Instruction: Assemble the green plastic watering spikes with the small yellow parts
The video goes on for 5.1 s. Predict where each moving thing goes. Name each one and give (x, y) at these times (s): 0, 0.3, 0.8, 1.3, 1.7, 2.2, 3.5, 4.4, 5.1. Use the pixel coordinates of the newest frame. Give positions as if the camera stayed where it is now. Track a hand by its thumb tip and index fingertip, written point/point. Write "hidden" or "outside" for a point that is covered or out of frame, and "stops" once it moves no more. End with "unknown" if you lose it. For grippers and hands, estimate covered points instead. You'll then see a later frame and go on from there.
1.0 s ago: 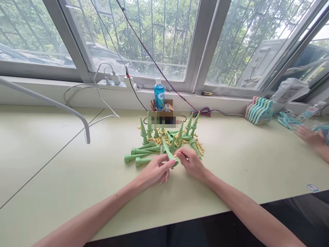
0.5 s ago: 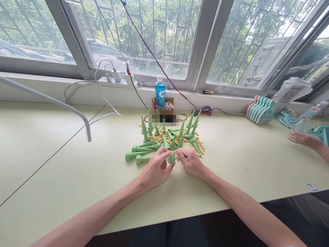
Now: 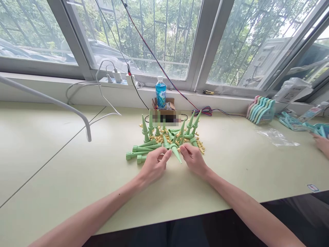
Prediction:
left hand: (172, 152)/(169, 159) (177, 159)/(170, 164) (177, 163)/(170, 160) (173, 158)/(170, 159) (171, 153)/(168, 167) (176, 159)/(169, 169) (176, 160)/(171, 165) (172, 156)/(170, 155) (176, 157)/(170, 167)

